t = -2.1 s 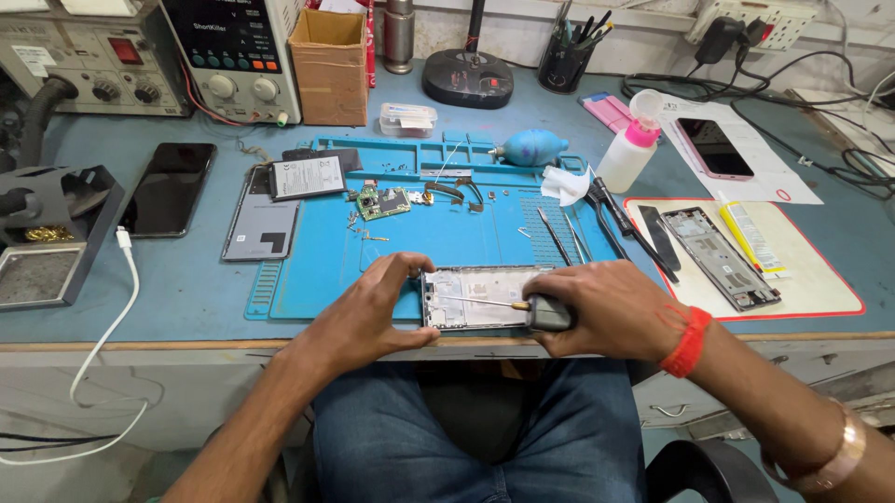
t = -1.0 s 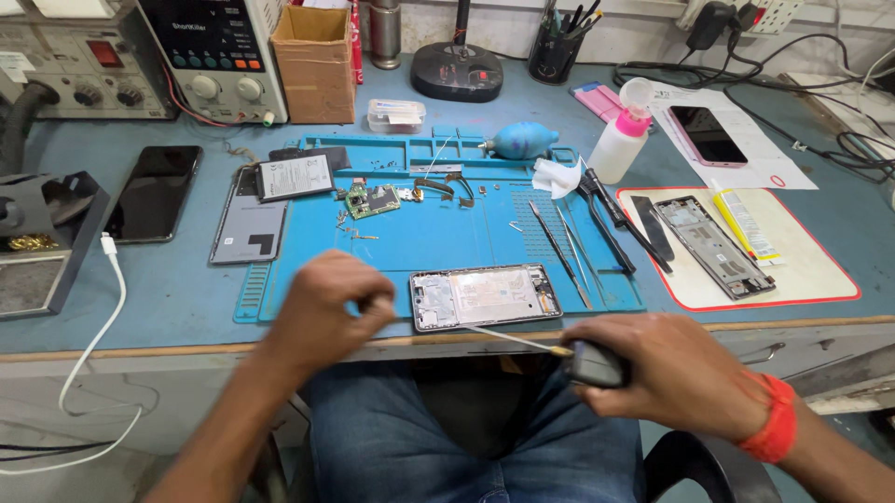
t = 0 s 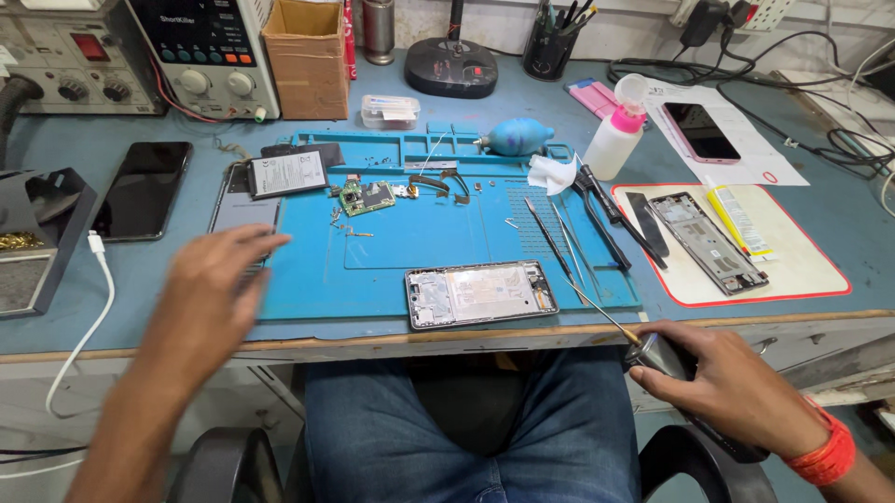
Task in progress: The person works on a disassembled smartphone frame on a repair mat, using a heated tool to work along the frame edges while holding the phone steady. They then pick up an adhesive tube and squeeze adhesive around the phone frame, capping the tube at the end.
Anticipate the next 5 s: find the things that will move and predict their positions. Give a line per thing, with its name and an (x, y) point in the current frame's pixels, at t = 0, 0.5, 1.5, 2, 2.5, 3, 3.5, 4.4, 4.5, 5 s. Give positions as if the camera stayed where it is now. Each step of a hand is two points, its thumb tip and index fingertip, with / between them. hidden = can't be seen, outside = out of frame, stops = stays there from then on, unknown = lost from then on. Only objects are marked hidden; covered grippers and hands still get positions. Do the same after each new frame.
black cylindrical electric tool with metal rod: (681, 384) (665, 392) (588, 399) (571, 405) (557, 408) (528, 414) (559, 404) (575, 410) (585, 409) (596, 420)
left hand: (277, 279)/(285, 245) (426, 341)/(420, 257) (430, 347)/(418, 265) (433, 350)/(419, 272) (435, 353)/(420, 279) (438, 355)/(422, 281) (437, 355)/(424, 280) (438, 351)/(418, 276) stops
right hand: (629, 371)/(641, 332) (611, 365)/(620, 333) (551, 359)/(572, 339) (530, 361)/(550, 344) (513, 364)/(536, 348) (488, 373)/(507, 352) (519, 362)/(537, 345) (528, 366)/(551, 348) (537, 363)/(561, 345) (548, 378)/(568, 360)

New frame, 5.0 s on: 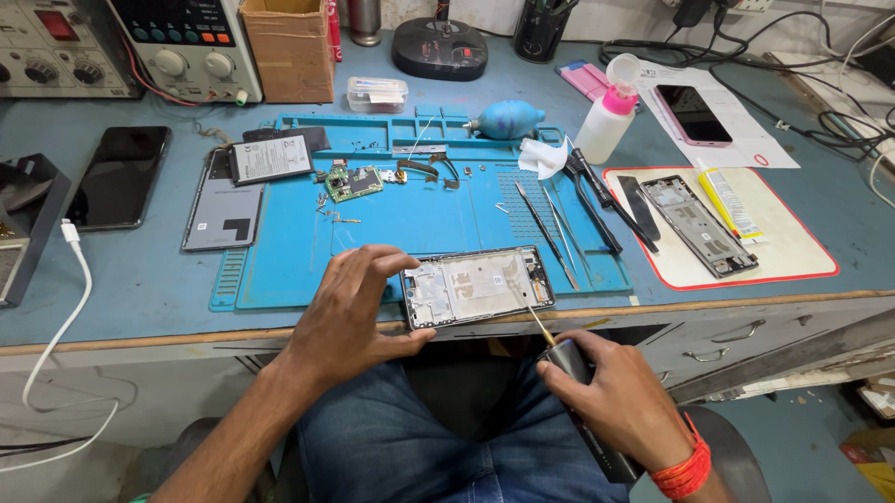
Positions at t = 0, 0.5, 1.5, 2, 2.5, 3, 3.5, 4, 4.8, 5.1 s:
black cylindrical electric tool with metal rod: (587, 404) (580, 410) (574, 414) (577, 414) (601, 417) (615, 406) (629, 420) (625, 389) (577, 386) (570, 379)
right hand: (539, 363)/(559, 345) (527, 370)/(545, 353) (517, 376)/(540, 354) (520, 374)/(543, 352) (542, 377)/(565, 353) (556, 367)/(581, 341) (563, 379)/(590, 367) (577, 349)/(599, 337) (527, 345)/(551, 327) (526, 354)/(543, 323)

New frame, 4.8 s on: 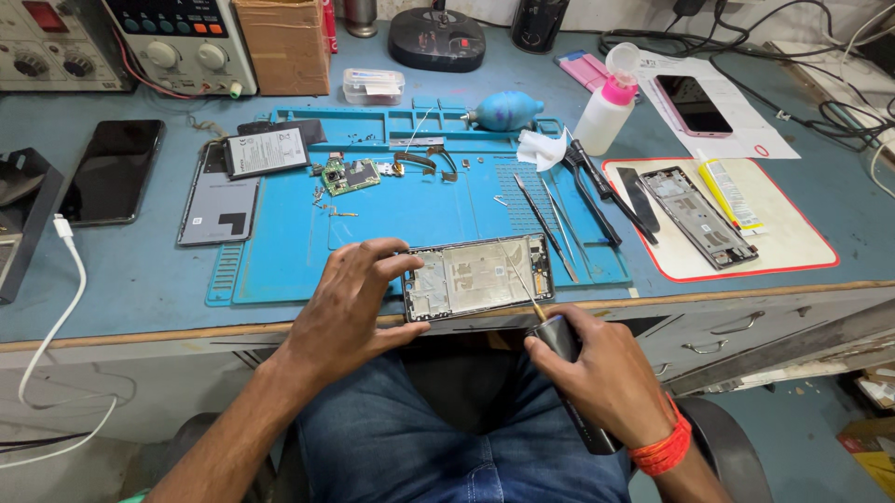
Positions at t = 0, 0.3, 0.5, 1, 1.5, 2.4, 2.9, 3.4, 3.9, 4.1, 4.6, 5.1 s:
black cylindrical electric tool with metal rod: (576, 379) (569, 372) (604, 311) (624, 280) (620, 277) (597, 271) (567, 268) (535, 268) (520, 278) (525, 288) (538, 311) (557, 321)
left hand: (423, 332)/(415, 260) (426, 331)/(414, 255) (424, 332)/(411, 254) (425, 331)/(417, 254) (428, 330)/(417, 255) (426, 331)/(415, 266) (426, 332)/(416, 265) (427, 332)/(413, 258) (427, 338)/(411, 244) (428, 334)/(411, 243) (431, 332)/(408, 246) (444, 327)/(456, 296)
right hand: (526, 338)/(550, 320) (526, 347)/(542, 316) (572, 330)/(581, 290) (609, 303)/(604, 255) (603, 306)/(596, 251) (584, 307)/(572, 250) (561, 300)/(546, 255) (533, 300)/(521, 255) (517, 309)/(500, 261) (528, 323)/(505, 270) (537, 345)/(515, 290) (545, 359)/(524, 295)

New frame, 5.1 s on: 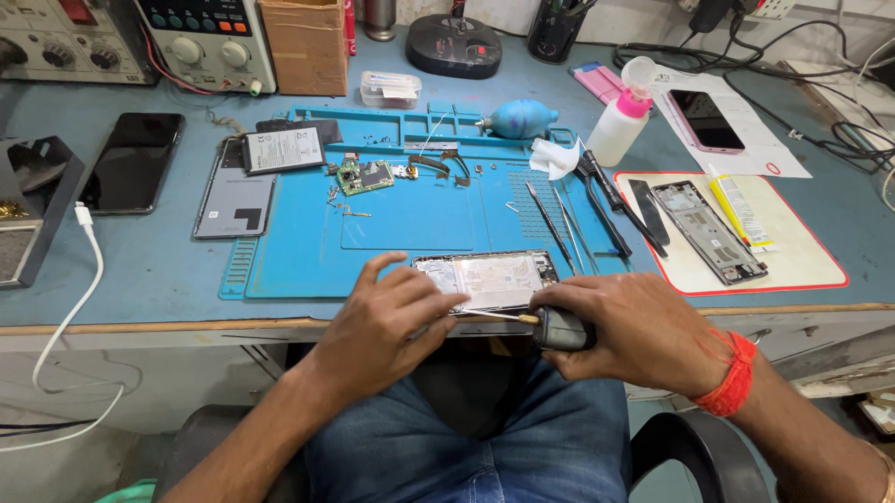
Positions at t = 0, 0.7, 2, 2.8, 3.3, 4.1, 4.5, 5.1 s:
smartphone frame with silver inner plate: (487, 284) (488, 285) (488, 285) (488, 285) (488, 285) (466, 259) stops
black cylindrical electric tool with metal rod: (564, 330) (581, 376) (571, 407) (632, 346) (650, 262) (613, 246) (619, 233) (619, 233)
left hand: (450, 330)/(463, 300) (428, 355)/(434, 352) (457, 393)/(453, 378) (389, 328)/(391, 323) (428, 360)/(414, 244) (412, 304)/(409, 214) (418, 300)/(408, 195) (412, 299)/(399, 197)
right hand: (551, 367)/(532, 302) (567, 404)/(536, 341) (549, 440)/(524, 378) (592, 370)/(594, 317) (603, 248)/(631, 221) (582, 234)/(607, 206) (539, 250)/(554, 205) (504, 274)/(509, 234)

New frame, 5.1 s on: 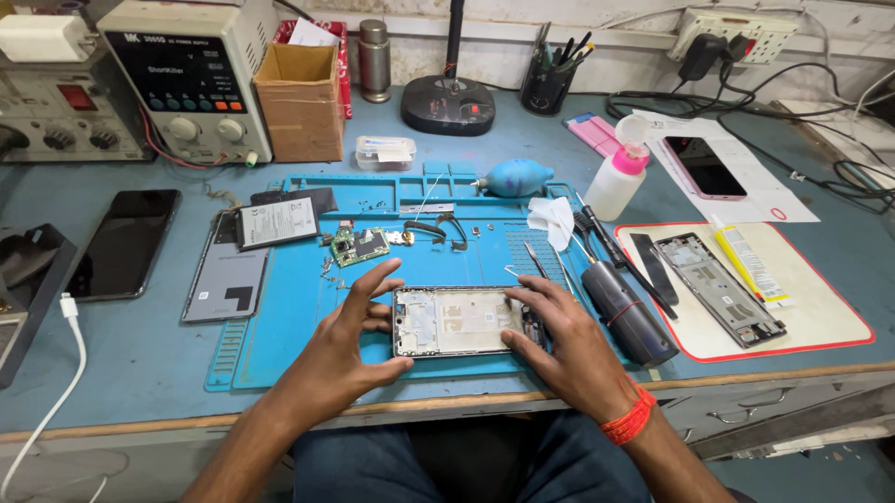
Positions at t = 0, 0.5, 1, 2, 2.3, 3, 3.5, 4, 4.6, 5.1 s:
black cleaning brush: (587, 239) (601, 244) (633, 213) (456, 274) (460, 261) (492, 222) (464, 254) (496, 224) (473, 307) (529, 336)
left hand: (412, 367)/(396, 261) (417, 371)/(408, 273) (425, 378)/(408, 269) (428, 377)/(405, 281) (429, 374)/(405, 281) (432, 376)/(408, 282) (429, 373)/(406, 285) (429, 373)/(407, 283) (424, 372)/(405, 287) (429, 374)/(405, 291)
right hand: (508, 335)/(511, 292) (593, 232)/(603, 226) (616, 186)/(621, 185) (439, 300)/(451, 290) (440, 295)/(451, 283) (458, 251)/(474, 244) (436, 300)/(441, 286) (461, 251)/(476, 243) (448, 334)/(462, 322) (483, 342)/(502, 338)

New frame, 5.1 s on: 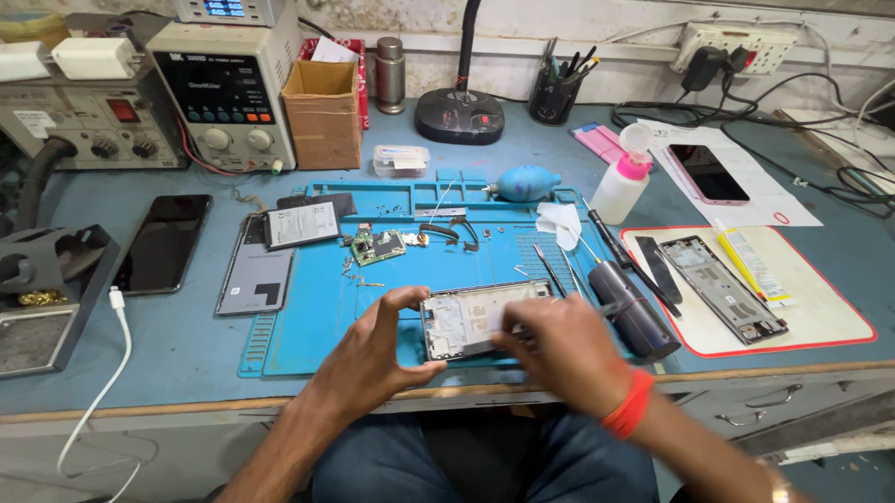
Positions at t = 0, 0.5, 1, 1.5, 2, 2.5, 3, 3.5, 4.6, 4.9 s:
smartphone frame with silver inner plate: (488, 321) (484, 319) (483, 319) (481, 324) (486, 324) (495, 328) (496, 327) (483, 328) (473, 333) (475, 331)
black cleaning brush: (538, 333) (565, 332) (635, 353) (586, 343) (593, 336) (591, 288) (593, 287) (515, 279) (504, 304) (492, 281)
left hand: (442, 371)/(419, 290) (439, 366)/(416, 294) (439, 366)/(414, 297) (437, 364)/(411, 304) (440, 367)/(413, 308) (442, 366)/(417, 304) stops
right hand: (494, 339)/(512, 336) (516, 335)/(537, 337) (578, 332)/(595, 333) (544, 302)/(561, 305) (554, 304)/(569, 308) (540, 287)/(552, 286) (549, 286)/(559, 283) (469, 283)/(479, 279) (454, 324)/(461, 321) (455, 301)/(455, 302)

